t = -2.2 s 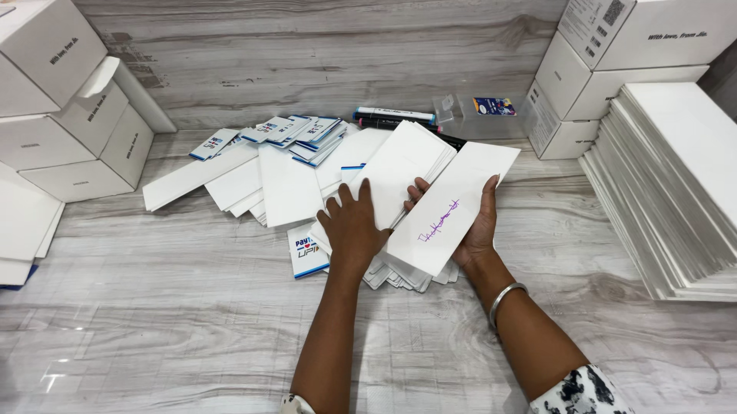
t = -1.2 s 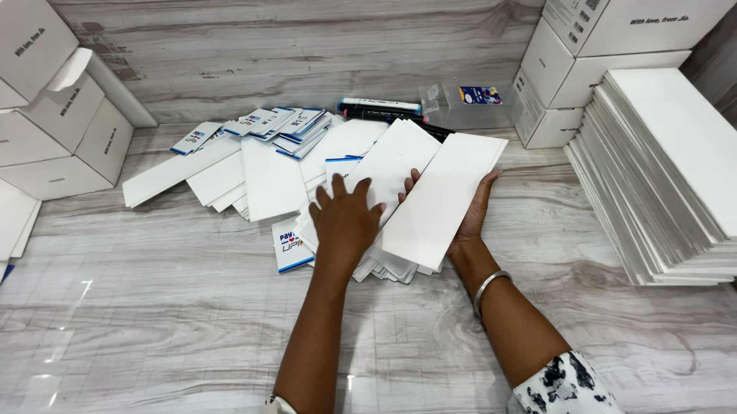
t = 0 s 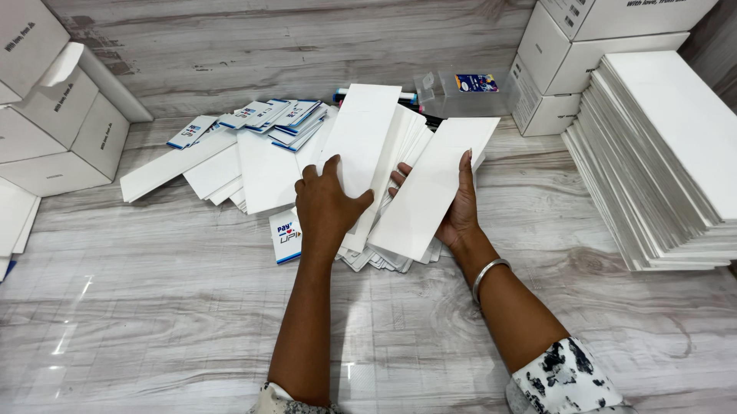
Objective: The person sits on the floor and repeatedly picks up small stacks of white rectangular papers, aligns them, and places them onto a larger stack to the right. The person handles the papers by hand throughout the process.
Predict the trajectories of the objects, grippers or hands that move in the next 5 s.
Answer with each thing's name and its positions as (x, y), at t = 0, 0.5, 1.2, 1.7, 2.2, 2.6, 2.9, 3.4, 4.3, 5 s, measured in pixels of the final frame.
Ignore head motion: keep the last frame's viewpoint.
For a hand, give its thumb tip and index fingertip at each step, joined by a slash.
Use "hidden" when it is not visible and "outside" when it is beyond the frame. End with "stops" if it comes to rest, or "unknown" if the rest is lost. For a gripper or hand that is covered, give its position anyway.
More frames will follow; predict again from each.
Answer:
stack of white papers with purple writing: (434, 187) (436, 191) (434, 192) (450, 188) (440, 188) (446, 187) (443, 190) (438, 189) stops
left hand: (372, 198)/(333, 160) (382, 213)/(342, 169) (370, 218)/(337, 166) (427, 205)/(398, 162) (367, 231)/(344, 172) (412, 191)/(368, 162) (414, 197)/(385, 170) (370, 227)/(334, 173) (373, 230)/(347, 179) (391, 198)/(345, 157)
right hand: (474, 154)/(424, 158) (482, 156)/(418, 158) (471, 155)/(421, 157) (494, 164)/(431, 152) (485, 164)/(429, 154) (502, 166)/(439, 152) (497, 168)/(435, 154) (493, 164)/(433, 155) (496, 164)/(427, 152) (483, 158)/(426, 150)

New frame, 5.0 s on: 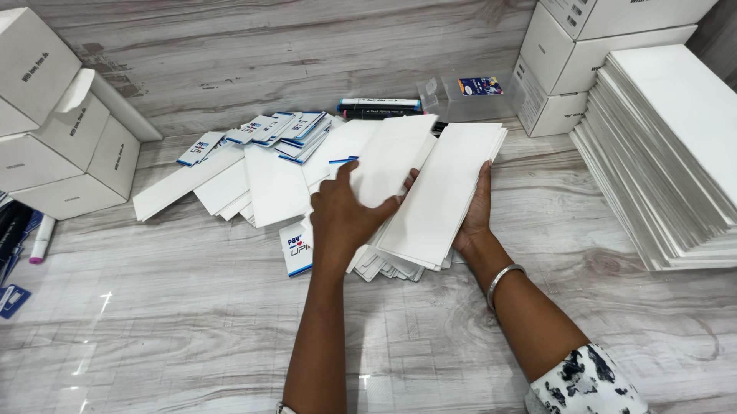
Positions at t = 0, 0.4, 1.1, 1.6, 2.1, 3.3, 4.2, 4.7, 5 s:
stack of white papers with purple writing: (442, 193) (447, 195) (444, 194) (446, 196) (447, 196) (472, 130) (461, 159) (452, 169) (443, 171)
left hand: (400, 205)/(353, 166) (396, 219)/(361, 177) (362, 222)/(332, 175) (419, 206)/(382, 172) (373, 235)/(340, 186) (467, 261)/(408, 161) (455, 266)/(416, 173) (458, 272)/(414, 177) (457, 269)/(412, 180)
right hand: (493, 160)/(434, 155) (501, 165)/(441, 157) (499, 164)/(440, 157) (507, 162)/(445, 151) (515, 167)/(448, 155) (462, 183)/(432, 140) (466, 194)/(462, 63) (492, 210)/(448, 118) (456, 197)/(435, 124)

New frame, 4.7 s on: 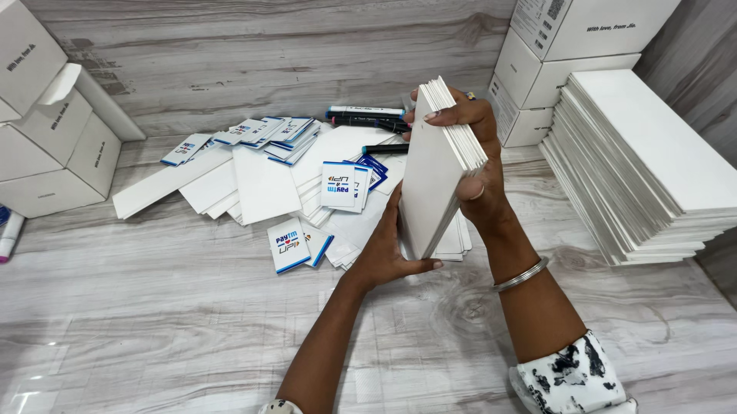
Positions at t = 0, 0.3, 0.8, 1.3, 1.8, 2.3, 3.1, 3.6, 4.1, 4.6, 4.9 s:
stack of white papers with purple writing: (438, 169) (429, 171) (395, 161) (520, 123) (683, 121) (690, 122) (672, 142) stops
loose pile of white papers: (210, 184) (210, 184) (210, 184) (210, 184) (210, 184) (210, 184) (210, 184) (217, 177) (234, 188) (298, 201) (315, 203)
small stack of Paytm cards: (344, 186) (344, 186) (344, 186) (344, 186) (344, 186) (344, 186) (344, 186) (344, 186) (350, 186) (421, 205) (432, 211)
black marker with teal end: (385, 148) (385, 148) (385, 148) (385, 148) (385, 148) (385, 148) (385, 148) (385, 148) (385, 148) (442, 163) (477, 166)
left hand: (442, 267)/(400, 178) (440, 265)/(398, 182) (434, 267)/(408, 190) (443, 256)/(432, 212) (447, 260)/(437, 231) (446, 259)/(436, 232) (345, 214)/(334, 195) (209, 215)/(189, 167) (227, 206)/(240, 182) (326, 227)/(321, 206) (359, 256)/(349, 224)
right hand: (478, 198)/(437, 119) (446, 186)/(425, 124) (406, 254)/(414, 158) (518, 187)/(551, 117) (632, 148)/(679, 101) (640, 148)/(689, 104) (380, 220)/(392, 187) (375, 208)/(375, 184) (376, 208)/(376, 185) (412, 197)/(414, 183) (421, 197)/(426, 186)

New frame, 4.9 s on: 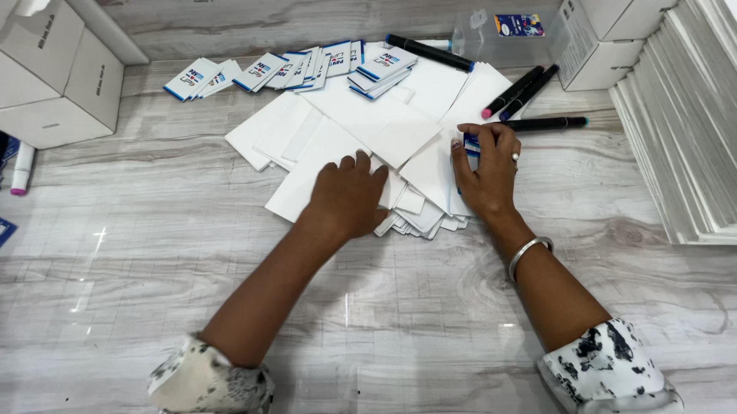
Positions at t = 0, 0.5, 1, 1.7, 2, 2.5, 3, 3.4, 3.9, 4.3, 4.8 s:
stack of blank white papers: hidden hidden hidden hidden hidden hidden hidden hidden (500, 132) (488, 132) (472, 152)
loose pile of white papers: (328, 149) (363, 165) stops
small stack of Paytm cards: (466, 161) (455, 141) (446, 135) (484, 151) (508, 168) (539, 196) (551, 211) (624, 215) stops
fanned bunch of Paytm cards: (201, 79) (199, 65) (279, 70) (294, 94) (297, 125) (274, 147) stops
left hand: (379, 208)/(369, 172) (215, 78)/(185, 71) (272, 66)/(269, 68) (310, 117)/(291, 94) (335, 157)/(295, 121) (458, 173)/(427, 128) (456, 168)/(425, 152) (439, 113)/(432, 100) (491, 191)/(491, 184) (418, 228)/(369, 172) (390, 228)/(369, 154)
right hand: (455, 143)/(462, 130) (463, 129)/(458, 128) (454, 136)/(453, 134) (484, 129)/(475, 117) (496, 125)/(492, 115) (523, 119)/(508, 128) (499, 143)/(503, 124) (508, 140)/(502, 132) (557, 93)/(506, 91) (548, 107)/(494, 91) (553, 111)/(470, 103)

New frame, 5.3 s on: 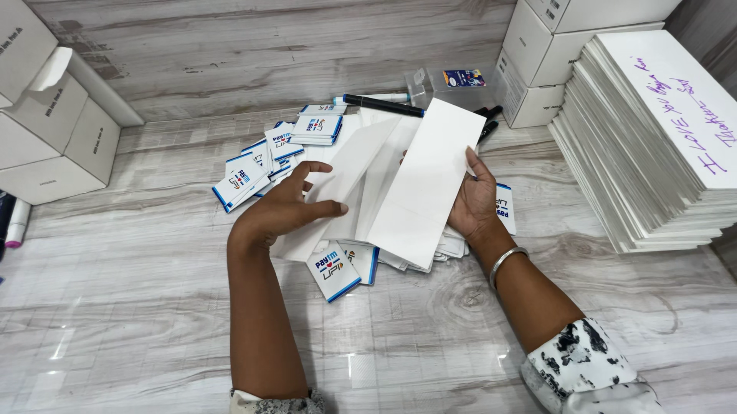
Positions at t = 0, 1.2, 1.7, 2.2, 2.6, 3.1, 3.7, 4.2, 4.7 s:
stack of blank white papers: (426, 184) (442, 184) (446, 189) (441, 190) (446, 184) (447, 187) (440, 187) stops
left hand: (344, 214)/(326, 168) (458, 207)/(433, 169) (373, 207)/(331, 179) (363, 178)/(330, 175) (428, 181)/(398, 177) (394, 212)/(359, 206) (331, 188)/(309, 179) (375, 220)/(338, 174) (371, 195)/(329, 173)
right hand: (474, 151)/(428, 149) (476, 143)/(429, 141) (513, 152)/(436, 136) (493, 148)/(434, 138) (497, 145)/(435, 139) (513, 151)/(438, 136) (491, 148)/(433, 143) stops

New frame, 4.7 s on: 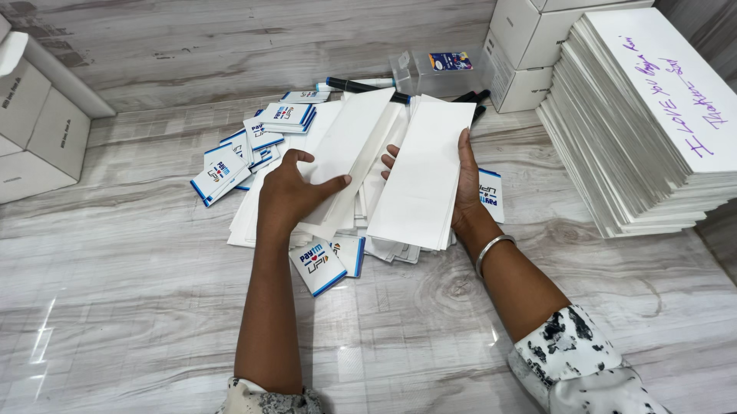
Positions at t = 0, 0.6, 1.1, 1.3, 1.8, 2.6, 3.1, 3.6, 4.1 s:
stack of blank white papers: (423, 174) (423, 173) (434, 170) (435, 169) (425, 169) (479, 154) (506, 139) (470, 152) (416, 175)
left hand: (353, 185)/(310, 163) (364, 152)/(333, 162) (393, 188)/(352, 151) (371, 201)/(327, 167) (355, 181)/(308, 154) (422, 195)/(395, 166) (462, 227)/(428, 183) (384, 215)/(356, 172) (341, 202)/(308, 171)
right hand: (471, 132)/(416, 129) (467, 128)/(411, 130) (487, 134)/(420, 123) (491, 133)/(421, 119) (468, 130)/(414, 132) (540, 119)/(463, 106) (568, 97)/(487, 83) (523, 112)/(453, 100) (458, 138)/(405, 133)

